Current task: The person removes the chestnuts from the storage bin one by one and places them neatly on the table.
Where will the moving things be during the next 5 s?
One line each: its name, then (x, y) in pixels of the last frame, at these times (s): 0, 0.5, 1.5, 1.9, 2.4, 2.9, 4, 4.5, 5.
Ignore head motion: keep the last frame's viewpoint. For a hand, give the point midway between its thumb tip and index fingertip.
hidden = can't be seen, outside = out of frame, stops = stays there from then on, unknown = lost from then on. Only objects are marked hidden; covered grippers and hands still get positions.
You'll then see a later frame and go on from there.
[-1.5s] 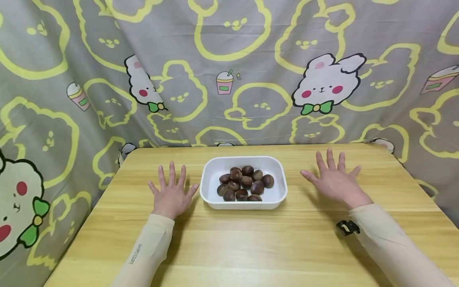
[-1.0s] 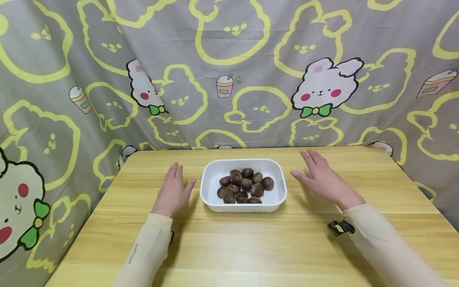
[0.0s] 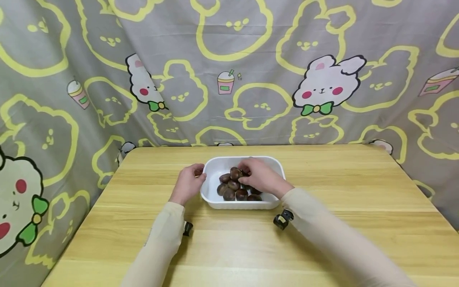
brown chestnut: (235, 173) (235, 174) (250, 162) (278, 150) (303, 163) (299, 171) (301, 175) stops
right hand: (238, 177) (232, 176) (250, 161) (278, 151) (302, 163) (298, 170) (302, 160) (274, 164) (254, 191)

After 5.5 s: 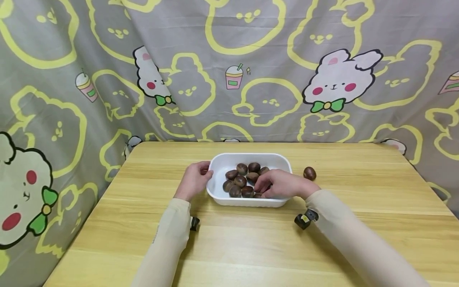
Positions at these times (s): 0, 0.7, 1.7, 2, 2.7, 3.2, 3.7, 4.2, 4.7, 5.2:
brown chestnut: (260, 195) (262, 193) (262, 193) (262, 193) (268, 180) (295, 163) (326, 167) (330, 175) stops
right hand: (260, 196) (262, 198) (262, 197) (261, 198) (264, 180) (294, 162) (325, 162) (331, 172) stops

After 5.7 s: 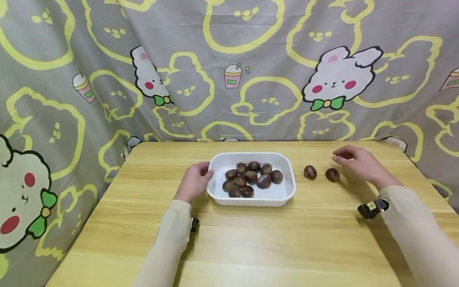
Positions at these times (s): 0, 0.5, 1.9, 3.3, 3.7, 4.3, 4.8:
brown chestnut: (247, 191) (247, 191) (247, 192) (249, 191) (251, 190) (268, 171) (303, 162)
right hand: (335, 156) (309, 152) (249, 190) (247, 194) (248, 189) (268, 173) (302, 160)

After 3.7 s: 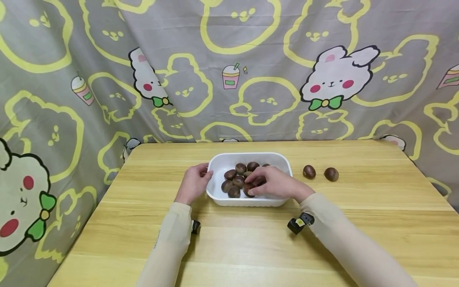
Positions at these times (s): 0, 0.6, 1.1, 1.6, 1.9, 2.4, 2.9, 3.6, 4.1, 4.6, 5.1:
brown chestnut: (250, 190) (267, 171) (301, 162) (324, 161) (337, 162) (355, 174) stops
right hand: (247, 189) (266, 173) (301, 159) (326, 158) (340, 159) (357, 170) (357, 173) (358, 169) (338, 153) (286, 162) (270, 167)

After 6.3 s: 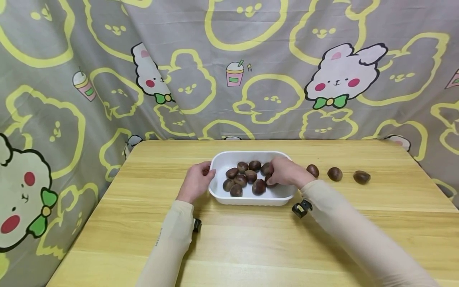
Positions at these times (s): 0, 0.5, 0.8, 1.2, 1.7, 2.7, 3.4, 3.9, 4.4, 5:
brown chestnut: (272, 182) (270, 185) (269, 185) (266, 186) (266, 179) (315, 166) (357, 165) (380, 172) (385, 180) (387, 181)
right hand: (271, 182) (269, 183) (268, 185) (264, 186) (265, 179) (316, 162) (360, 162) (383, 169) (388, 176) (388, 176)

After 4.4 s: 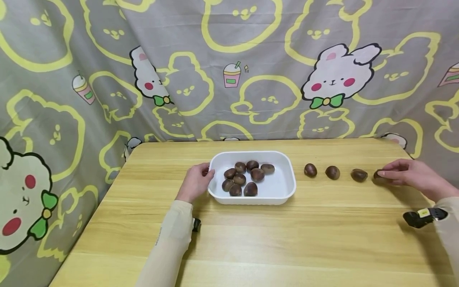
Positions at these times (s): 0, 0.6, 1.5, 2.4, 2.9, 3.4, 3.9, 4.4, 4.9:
right hand: (384, 174) (385, 173) (388, 169) (303, 152) (271, 163) (265, 165) (264, 172) (263, 172) (267, 172)

